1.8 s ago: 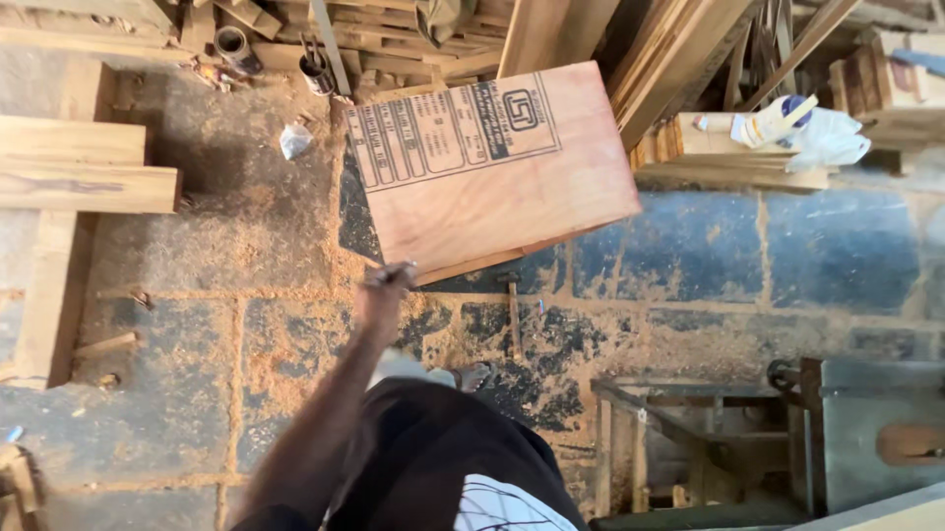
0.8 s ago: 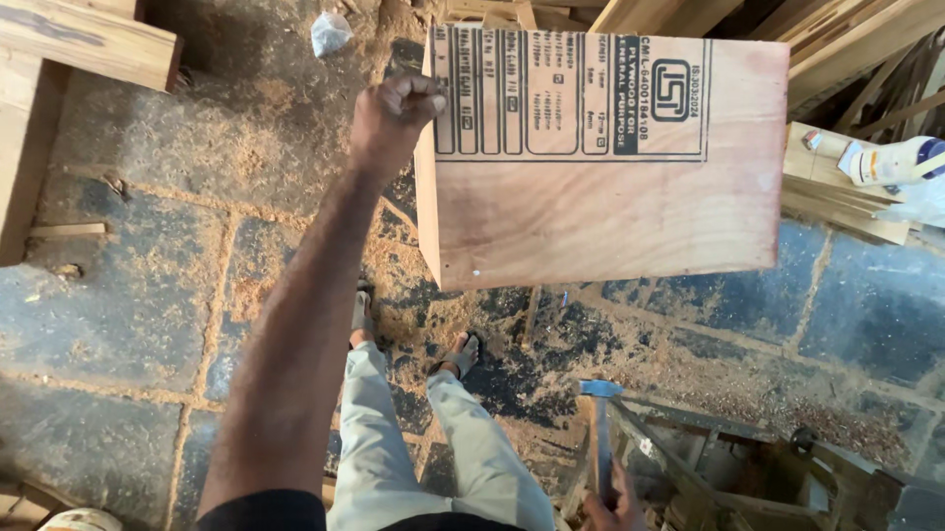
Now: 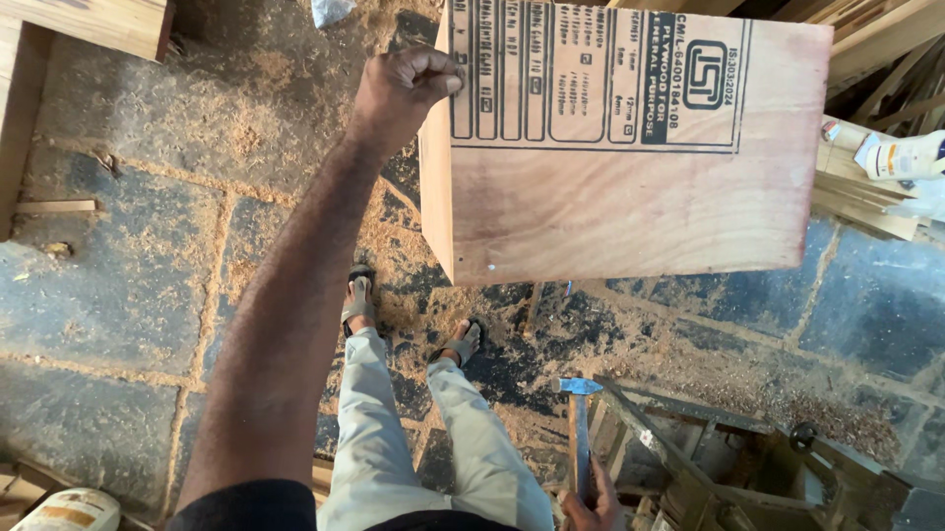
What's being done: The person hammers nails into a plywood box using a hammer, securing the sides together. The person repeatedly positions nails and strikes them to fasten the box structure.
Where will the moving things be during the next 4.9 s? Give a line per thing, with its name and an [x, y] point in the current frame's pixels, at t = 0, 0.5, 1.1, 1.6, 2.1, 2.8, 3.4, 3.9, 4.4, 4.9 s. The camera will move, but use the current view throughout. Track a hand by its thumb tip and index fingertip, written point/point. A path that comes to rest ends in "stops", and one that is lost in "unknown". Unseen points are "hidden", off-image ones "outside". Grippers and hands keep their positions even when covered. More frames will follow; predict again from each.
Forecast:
wooden-handled steel hammer: [579, 435] [589, 432] [576, 436] [574, 437] [571, 436] [590, 407] [552, 153] [529, 132] [513, 134] [572, 90]
small steel nail: [459, 74] [460, 75] [459, 82] [460, 88] [462, 87] [460, 93] stops
left hand: [455, 80]/[453, 76] [456, 78]/[455, 74] [456, 85]/[454, 74] [456, 90]/[455, 88] [458, 93]/[457, 87] [461, 99]/[459, 89] [457, 102]/[456, 88] [457, 104]/[458, 91] [454, 102]/[459, 87] [451, 113]/[457, 95]
right hand: [568, 491]/[590, 456] [571, 487]/[599, 456] [562, 487]/[587, 450] [564, 489]/[590, 460] [560, 493]/[581, 454] [574, 463]/[605, 426] [548, 242]/[589, 199] [534, 213]/[566, 167] [530, 212]/[564, 163] [552, 209]/[592, 163]

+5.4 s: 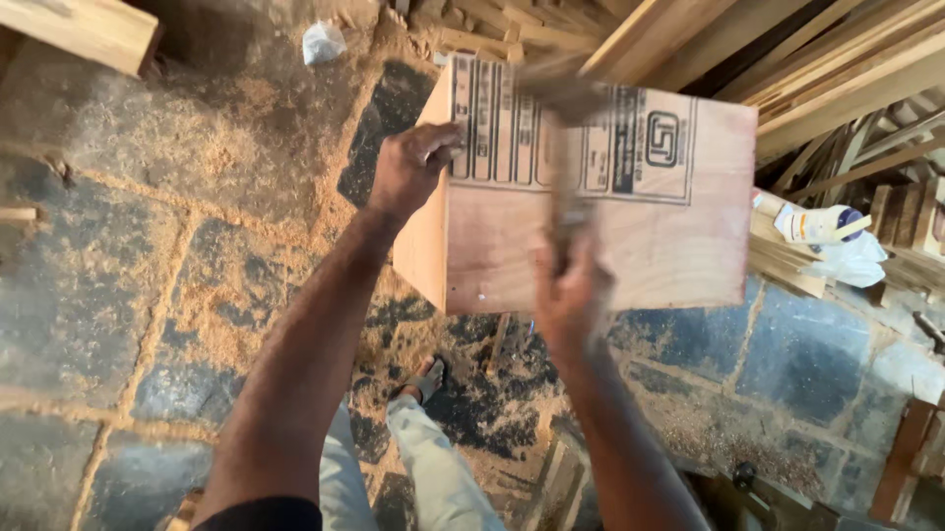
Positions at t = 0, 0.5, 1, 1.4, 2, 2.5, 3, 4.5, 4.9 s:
plywood box with printed label: [585, 193] [579, 200] [580, 203] [573, 203] [574, 207] [554, 210] hidden hidden hidden
wooden-handled steel hammer: [564, 165] [553, 171] [528, 179] [679, 203] [500, 191] [506, 189] [503, 187] [591, 150] [543, 176]
left hand: [452, 153]/[458, 140] [463, 231]/[413, 172] [468, 234]/[425, 184] [466, 236]/[423, 189] [411, 279]/[415, 264] [482, 263]/[501, 256] unknown
right hand: [541, 245]/[579, 205] [544, 244]/[581, 200] [538, 241]/[568, 204] [573, 254]/[600, 224] [525, 243]/[550, 203] [528, 249]/[552, 205] [531, 245]/[550, 204] [569, 240]/[587, 203] [551, 245]/[568, 213]

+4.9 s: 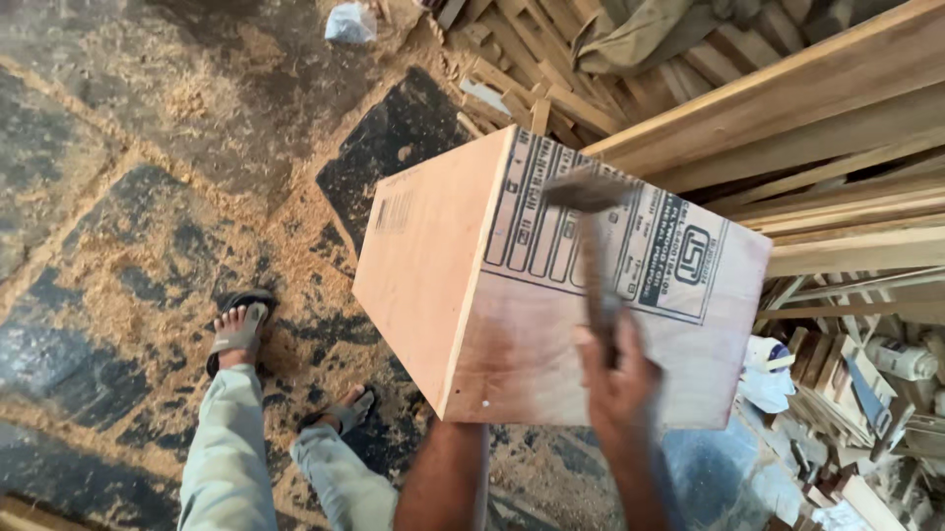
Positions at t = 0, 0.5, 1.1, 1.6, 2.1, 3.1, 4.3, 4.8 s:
wooden-handled steel hammer: [595, 258] [639, 257] [799, 396] [801, 429] [850, 427] [574, 400] hidden hidden
right hand: [584, 338]/[609, 306] [612, 346]/[630, 317] [629, 379]/[641, 363] [630, 392]/[642, 376] [639, 385]/[649, 376] [554, 469]/[579, 443] outside outside

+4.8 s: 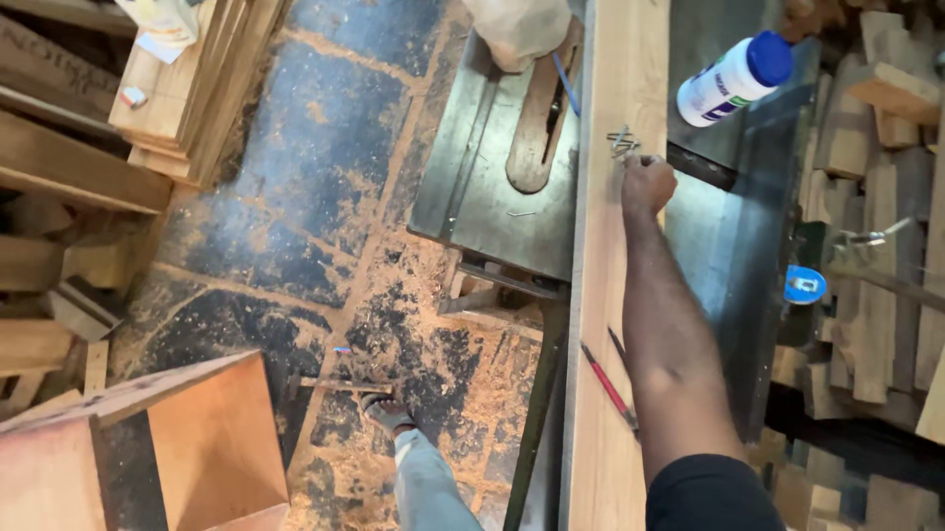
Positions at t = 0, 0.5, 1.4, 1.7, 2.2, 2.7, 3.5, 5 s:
small steel nail: hidden [615, 181] outside outside outside outside outside outside
right hand: [632, 158]/[639, 162] [617, 175]/[615, 176] outside outside outside outside outside outside

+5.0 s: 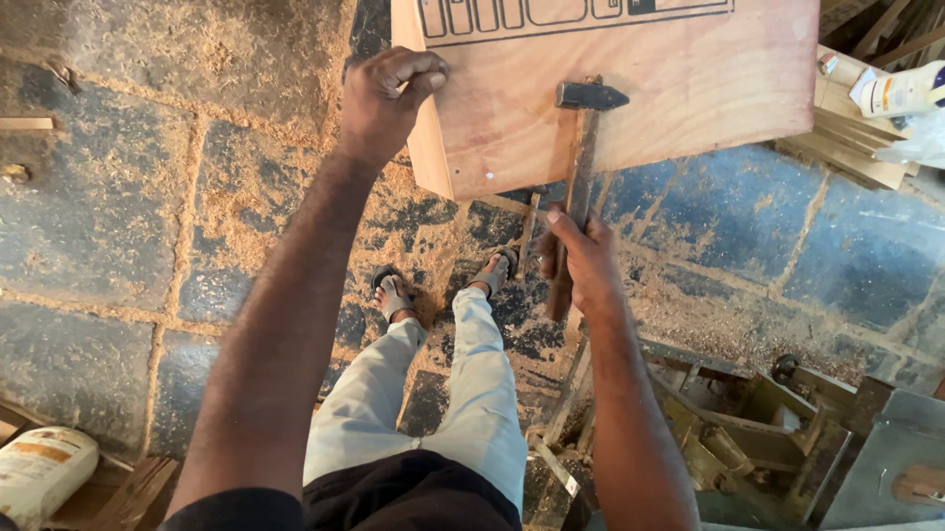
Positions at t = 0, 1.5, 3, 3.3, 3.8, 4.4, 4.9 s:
plywood box with printed label: [608, 77] [608, 77] [596, 13] [593, 7] [587, 22] stops
wooden-handled steel hammer: [580, 170] [499, 109] [541, 133] [665, 101] [661, 213] [482, 114] [491, 86]
left hand: [444, 76]/[444, 71] [435, 71]/[445, 66] [457, 161]/[395, 114] [459, 157]/[389, 99] [460, 162]/[388, 106] [464, 174]/[395, 119] [453, 164]/[394, 119]
right hand: [552, 215]/[550, 214] [514, 195]/[543, 143] [523, 186]/[549, 145] [587, 196]/[626, 160] [574, 222]/[601, 201] [507, 199]/[532, 164] [504, 185]/[530, 141]

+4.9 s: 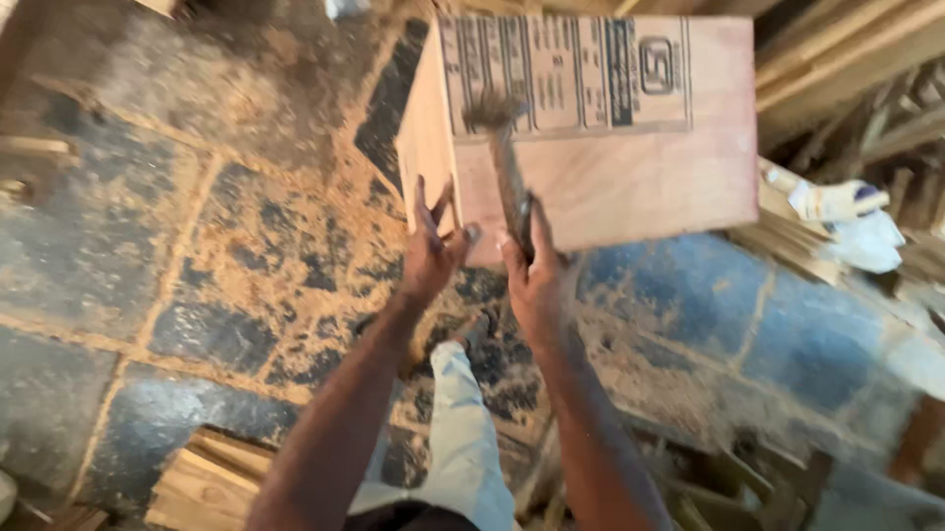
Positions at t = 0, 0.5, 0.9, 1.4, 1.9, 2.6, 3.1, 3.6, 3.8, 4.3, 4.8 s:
plywood box with printed label: [585, 133] [584, 137] [586, 141] [586, 130] [583, 144] [586, 149] [581, 147] [573, 156] [572, 145] [578, 162] [601, 157]
wooden-handled steel hammer: [506, 170] [581, 180] [546, 154] [618, 228] [671, 311] [524, 188] [556, 180] [560, 199] [598, 261] [535, 239] [587, 365]
left hand: [465, 227]/[417, 185] [472, 231]/[419, 179] [474, 232]/[415, 178] [468, 234]/[416, 181] [472, 238]/[420, 185] [476, 238]/[416, 185] [471, 246]/[419, 190] [477, 252]/[422, 202] [475, 249]/[417, 196] [472, 246]/[429, 196] [480, 243]/[436, 212]
right hand: [510, 249]/[534, 216] [551, 256]/[557, 242] [533, 246]/[567, 213] [559, 282]/[576, 267] [581, 306]/[641, 292] [527, 265]/[554, 229] [548, 262]/[581, 227] [554, 275]/[585, 243] [547, 281]/[575, 258] [521, 291]/[553, 258] [573, 420]/[598, 388]

